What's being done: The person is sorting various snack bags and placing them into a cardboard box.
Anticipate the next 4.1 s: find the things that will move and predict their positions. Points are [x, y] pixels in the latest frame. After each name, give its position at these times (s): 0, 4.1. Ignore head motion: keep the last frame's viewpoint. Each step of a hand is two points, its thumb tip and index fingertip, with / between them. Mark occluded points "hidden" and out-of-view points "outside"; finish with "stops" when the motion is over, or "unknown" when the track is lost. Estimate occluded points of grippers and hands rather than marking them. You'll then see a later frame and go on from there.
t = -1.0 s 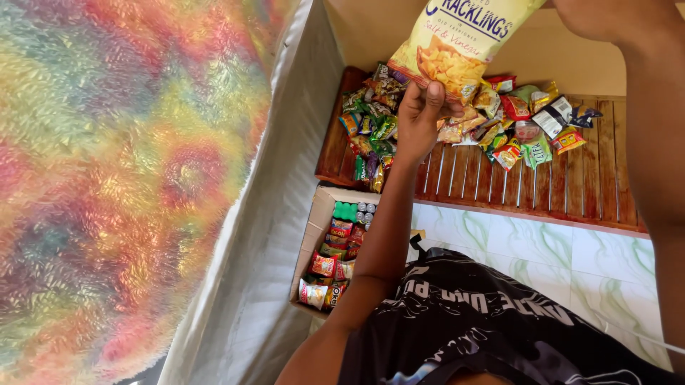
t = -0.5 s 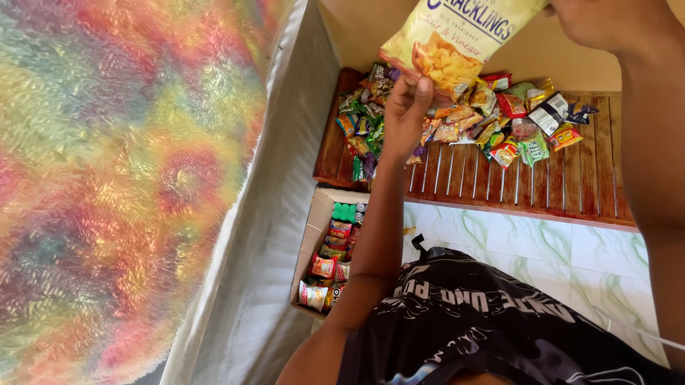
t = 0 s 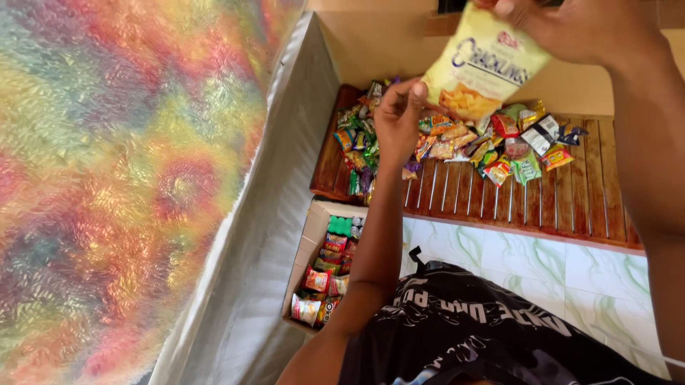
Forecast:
left hand: [416, 87]/[424, 83] [475, 112]/[441, 68]

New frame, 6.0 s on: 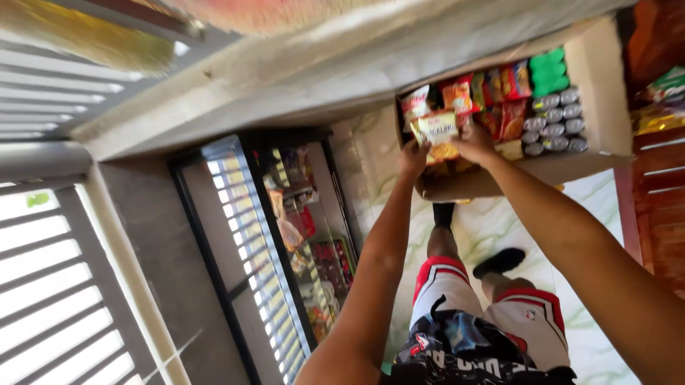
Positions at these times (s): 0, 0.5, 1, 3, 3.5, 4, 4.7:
yellow Cracklings snack bag: [439, 137] [435, 127] [434, 133] [366, 166] stops
green Piattos snack bag: hidden hidden hidden hidden hidden [670, 254] outside
left hand: [431, 142]/[423, 139] [431, 135]/[418, 130] [441, 142]/[418, 133] outside unknown

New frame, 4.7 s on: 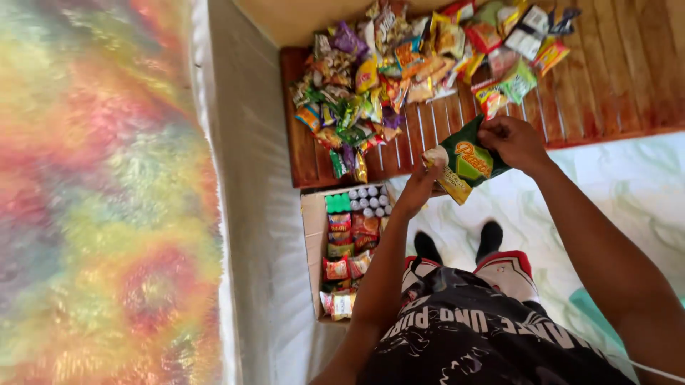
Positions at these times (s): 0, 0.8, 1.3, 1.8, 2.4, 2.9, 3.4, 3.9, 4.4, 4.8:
green Piattos snack bag: [468, 160] [495, 87] [473, 87] [455, 53] [442, 44] [513, 71] [517, 76] [465, 67] [439, 61] [452, 59]
left hand: [440, 162]/[442, 158] [427, 109]/[444, 105] [449, 127]/[455, 121] [415, 108]/[425, 118] [395, 102]/[413, 87] [407, 118]/[430, 110] [427, 123]/[439, 125] [424, 116]/[434, 93] [441, 117]/[440, 96] [405, 117]/[409, 87]
right hand: [482, 132]/[484, 128] [510, 21]/[520, 28] [491, 17]/[492, 18] [512, 6]/[524, 8] [547, 57]/[538, 16] [542, 16]/[543, 18] outside [518, 10]/[520, 7] [517, 7]/[520, 14] outside/[542, 0]

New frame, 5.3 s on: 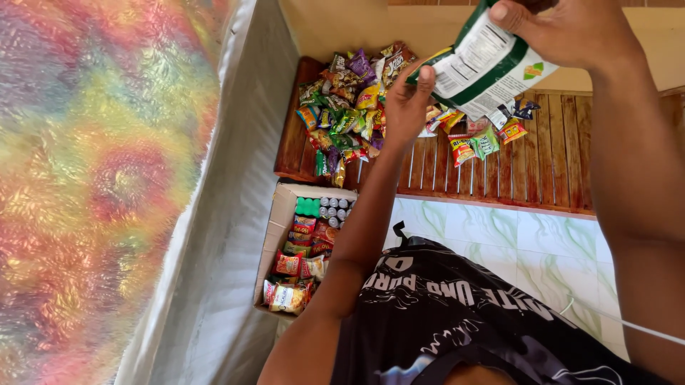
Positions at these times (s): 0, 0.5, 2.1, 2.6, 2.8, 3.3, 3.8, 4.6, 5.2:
green Piattos snack bag: [490, 62] [484, 57] [483, 48] [498, 57] [492, 49] [455, 40] [428, 47] [480, 17] outside
left hand: [426, 71]/[433, 62] [420, 70]/[432, 62] [449, 84]/[450, 65] [449, 79]/[454, 71] [439, 67]/[447, 64] [400, 60]/[413, 67] [380, 53]/[395, 58] [423, 56]/[414, 51] [440, 30]/outside
right hand: [504, 16]/[513, 17] outside outside outside unknown

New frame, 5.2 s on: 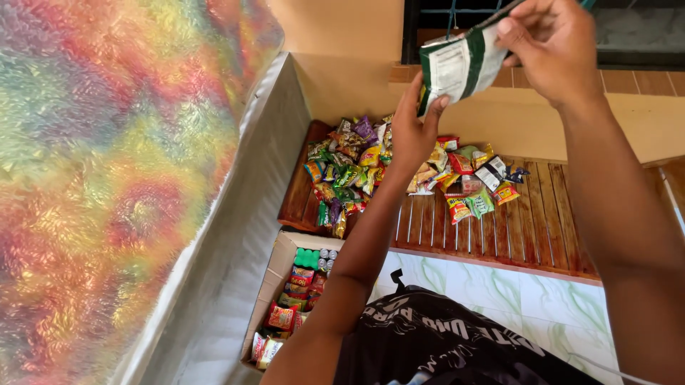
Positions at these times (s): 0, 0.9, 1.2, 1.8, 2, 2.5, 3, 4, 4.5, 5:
green Piattos snack bag: [463, 62] [474, 92] [430, 85] [467, 77] [467, 72] [470, 72] [480, 78] [460, 67] [452, 76] [382, 75]
left hand: [446, 98]/[425, 70] [435, 104]/[438, 88] [422, 111]/[445, 101] [431, 97]/[434, 81] [439, 95]/[440, 81] [442, 97]/[443, 87] [451, 103]/[454, 96] [430, 101]/[436, 81] [401, 103]/[432, 106] [423, 128]/[366, 87]
right hand: [507, 25]/[510, 24] [500, 31]/[505, 33] [483, 49]/[472, 23] [488, 48]/[495, 40] [498, 29]/[509, 17] [519, 16]/[520, 13] [472, 23]/[475, 23] [491, 11]/[490, 18] [489, 27]/[491, 19] [395, 60]/[400, 61]

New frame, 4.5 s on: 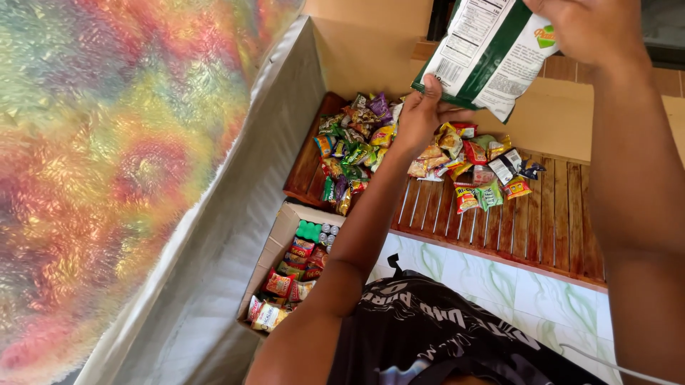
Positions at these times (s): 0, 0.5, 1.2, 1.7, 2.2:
green Piattos snack bag: [487, 51] [413, 45] [315, 193] [279, 283] [288, 294]
left hand: [428, 79]/[460, 84] [451, 106]/[395, 57] [302, 206]/[302, 199] [270, 290]/[264, 293] [277, 302]/[269, 305]
right hand: outside [429, 29]/[433, 30] [333, 182]/[331, 165] [291, 276]/[288, 265] [300, 288]/[300, 277]

